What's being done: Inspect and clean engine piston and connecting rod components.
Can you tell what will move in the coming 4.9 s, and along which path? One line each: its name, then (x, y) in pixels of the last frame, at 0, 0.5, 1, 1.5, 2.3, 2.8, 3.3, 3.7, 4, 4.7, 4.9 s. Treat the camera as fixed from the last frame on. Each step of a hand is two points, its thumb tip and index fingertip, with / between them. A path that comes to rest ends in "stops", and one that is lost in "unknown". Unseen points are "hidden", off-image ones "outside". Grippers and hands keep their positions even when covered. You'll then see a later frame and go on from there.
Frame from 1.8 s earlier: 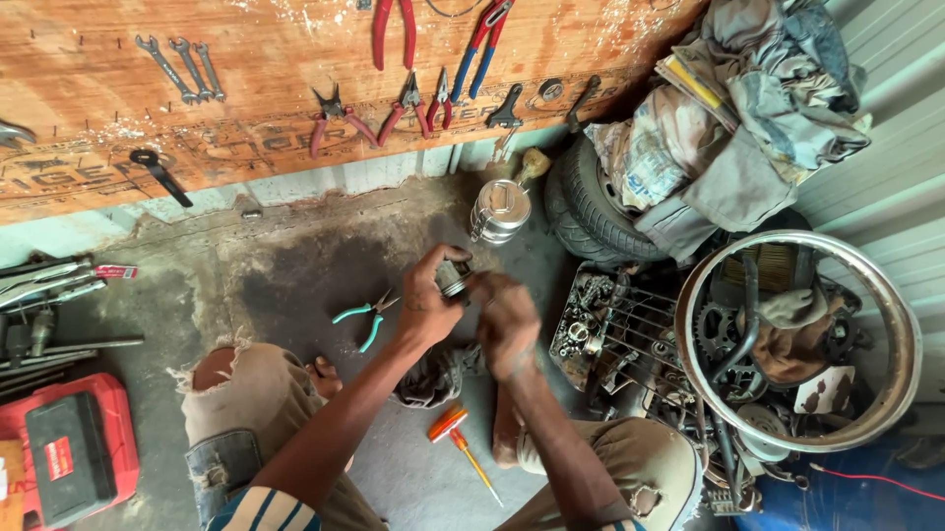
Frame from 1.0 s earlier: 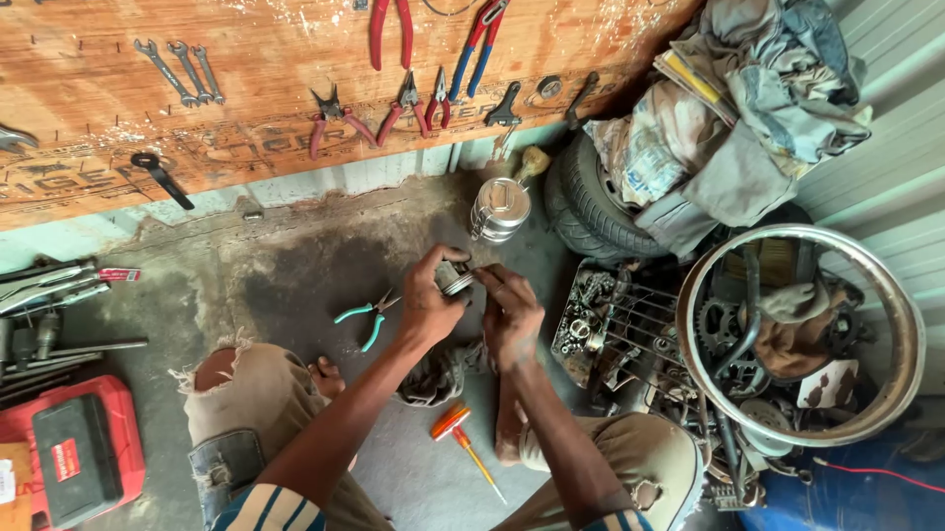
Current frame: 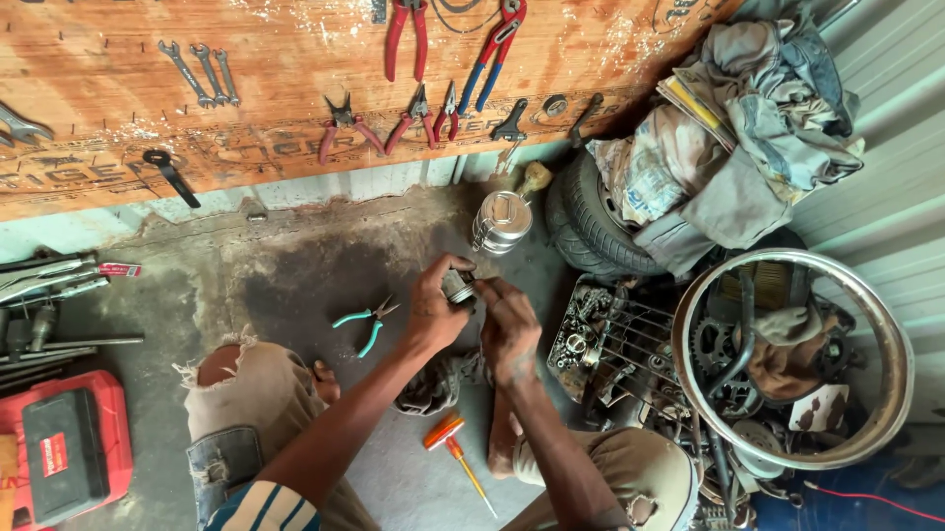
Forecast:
left hand: (467, 305)/(469, 272) (465, 298)/(465, 267) (464, 299)/(463, 265) (464, 302)/(469, 267) (467, 302)/(468, 267) (462, 303)/(468, 271) (470, 301)/(470, 268) (474, 296)/(470, 266) (476, 301)/(475, 270) (490, 293)/(487, 265) (495, 297)/(491, 268)
right hand: (492, 306)/(472, 291) (493, 320)/(470, 288) (485, 322)/(464, 293) (491, 325)/(469, 291) (497, 302)/(479, 279) (498, 307)/(478, 281) (502, 309)/(480, 281) (499, 310)/(482, 281) (504, 299)/(490, 276) (523, 280)/(525, 262) (524, 278)/(528, 261)

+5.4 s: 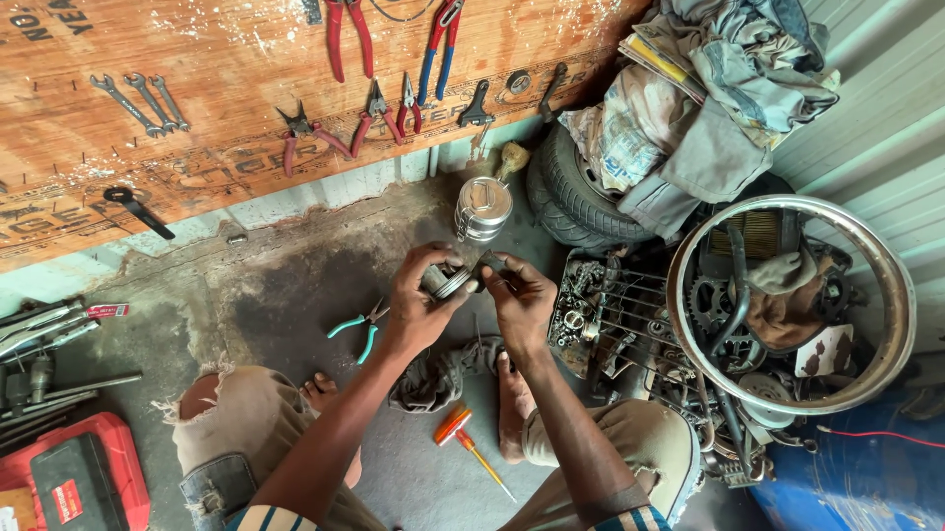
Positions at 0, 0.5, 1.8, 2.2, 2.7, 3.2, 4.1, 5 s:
left hand: (474, 288)/(459, 262) (467, 302)/(454, 245) (446, 299)/(446, 258) stops
right hand: (487, 271)/(490, 256) (474, 284)/(475, 267) (466, 298)/(444, 286) (467, 314)/(440, 291) (466, 308)/(441, 292) (469, 312)/(442, 293) (474, 299)/(450, 278) (472, 306)/(448, 284)

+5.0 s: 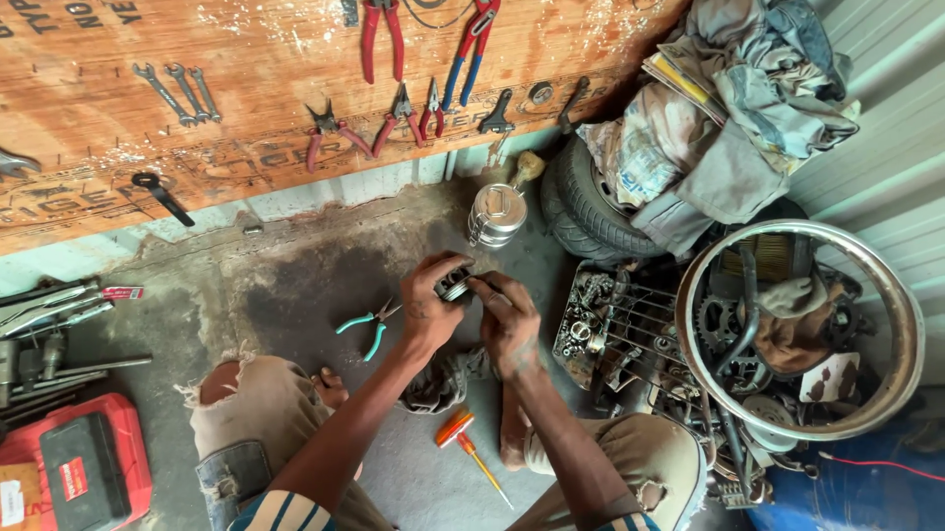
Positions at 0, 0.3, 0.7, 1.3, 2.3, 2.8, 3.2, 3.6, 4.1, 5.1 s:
grey metal engine piston: (453, 285) (453, 286) (449, 284) (452, 286) (468, 284) (468, 274) (473, 280) (462, 281) (460, 282) (453, 286)
left hand: (461, 295)/(467, 258) (463, 299)/(468, 260) (459, 295)/(460, 254) (459, 298)/(462, 259) (494, 289)/(480, 270) (499, 279)/(483, 259) (499, 285)/(484, 267) (490, 286)/(475, 267) (482, 290)/(473, 263) (461, 298)/(465, 262)
right hand: (491, 307)/(470, 284) (495, 303)/(475, 277) (483, 316)/(458, 296) (480, 304)/(462, 286) outside/(688, 480) (596, 298)/(599, 274) outside/(733, 515) outside/(659, 483) (479, 304)/(486, 273) (482, 299)/(466, 283)

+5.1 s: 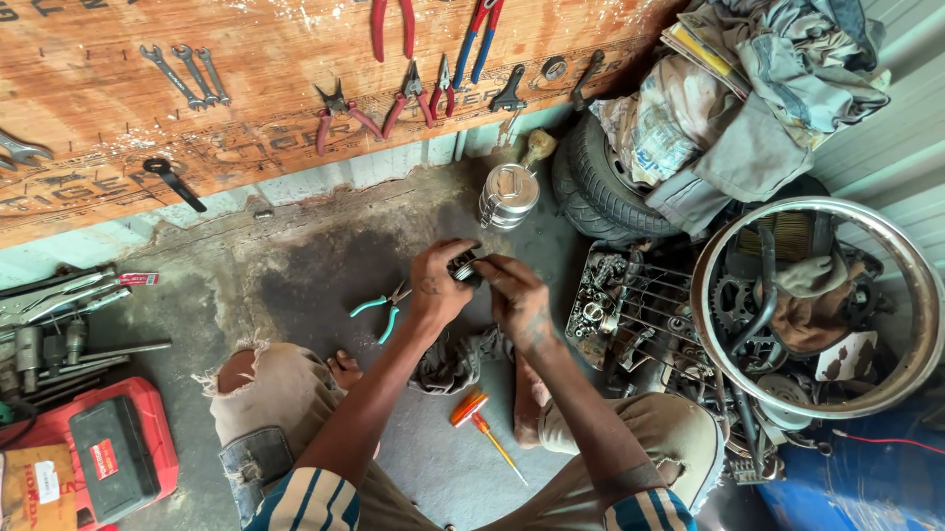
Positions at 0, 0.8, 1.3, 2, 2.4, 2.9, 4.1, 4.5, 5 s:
small dark piece of sandpaper: hidden hidden hidden hidden (488, 266) (485, 266) (480, 276) (495, 263) (513, 269)
left hand: (473, 279)/(475, 242) (465, 278)/(469, 241) (466, 275)/(473, 240) (475, 280)/(467, 239) (485, 272)/(465, 238) (484, 281)/(467, 239) (472, 280)/(474, 242) (484, 279)/(477, 239) (497, 279)/(478, 235)
right hand: (494, 278)/(478, 263) (496, 296)/(469, 264) (492, 293)/(465, 274) (501, 282)/(475, 263) (511, 281)/(484, 262) (499, 275)/(488, 261) (500, 298)/(473, 272) (513, 284)/(485, 263) (523, 260)/(516, 244)

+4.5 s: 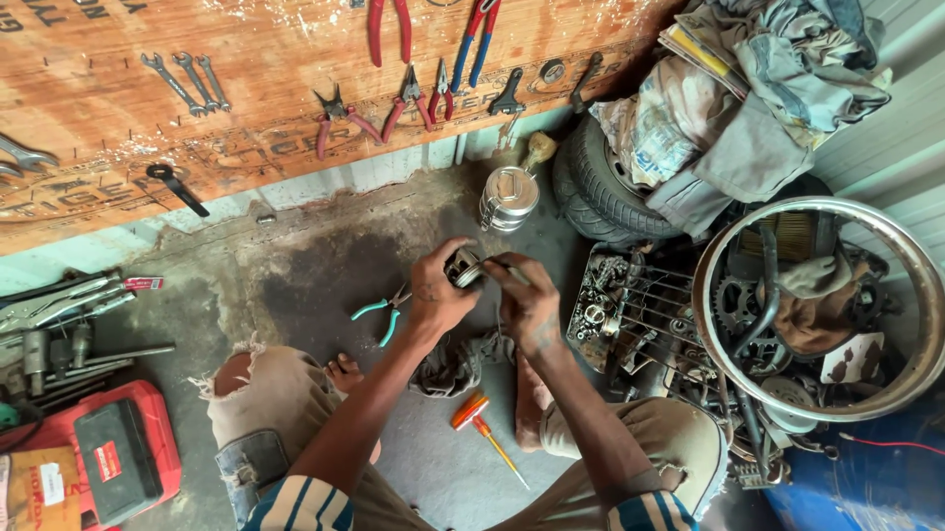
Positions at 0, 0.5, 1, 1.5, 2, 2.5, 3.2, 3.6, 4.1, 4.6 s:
small dark piece of sandpaper: (492, 267) (510, 273) (508, 267) (513, 271) (520, 277) (514, 274) (505, 261) (507, 256) (503, 274) (507, 290)
left hand: (482, 283)/(474, 243) (495, 283)/(475, 239) (489, 291)/(482, 238) (487, 294)/(486, 240) (490, 296)/(492, 246) (490, 283)/(489, 240) (489, 281)/(484, 240) (492, 284)/(492, 242) (486, 289)/(486, 243) (490, 302)/(502, 250)
right hand: (510, 287)/(481, 267) (520, 264)/(513, 247) (478, 303)/(496, 252) (479, 306)/(497, 262) (481, 309)/(502, 275) (488, 295)/(504, 257) (499, 281)/(498, 261) (503, 272)/(500, 258) (498, 275)/(495, 264) (500, 284)/(500, 280)

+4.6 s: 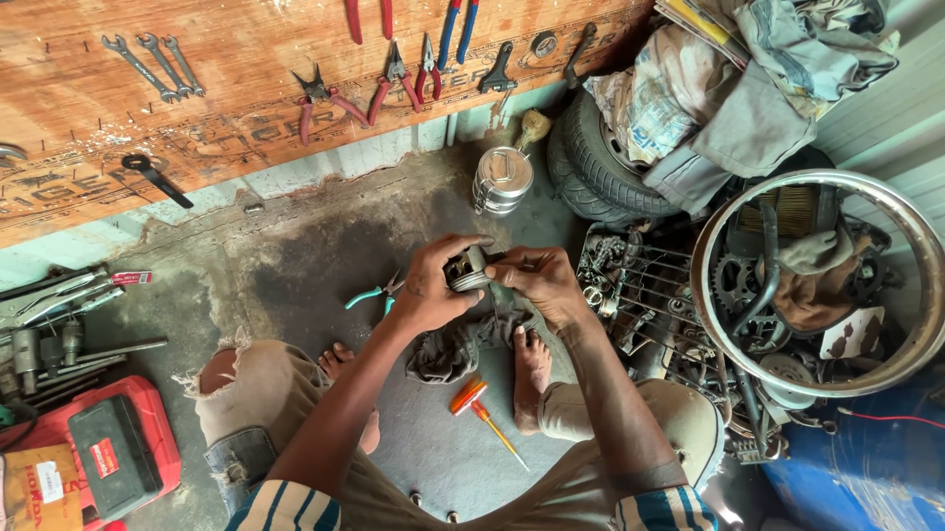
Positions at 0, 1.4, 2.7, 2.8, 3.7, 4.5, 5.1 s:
grey metal engine piston: (467, 270) (472, 260) (463, 259) (462, 260) (458, 261) (452, 247) (461, 252)
small dark piece of sandpaper: (498, 280) (501, 265) (483, 250) (483, 251) (478, 254) (507, 247) (489, 251)
left hand: (480, 293)/(490, 239) (479, 273)/(482, 225) (472, 279)/(469, 232) (473, 280)/(469, 232) (472, 273)/(464, 233) (446, 240)/(456, 217) (465, 241)/(475, 226)
right hand: (490, 274)/(490, 271) (466, 289)/(480, 250) (464, 295)/(486, 252) (463, 296)/(485, 252) (460, 292)/(475, 260) (503, 251)/(517, 238) (493, 256)/(488, 245)

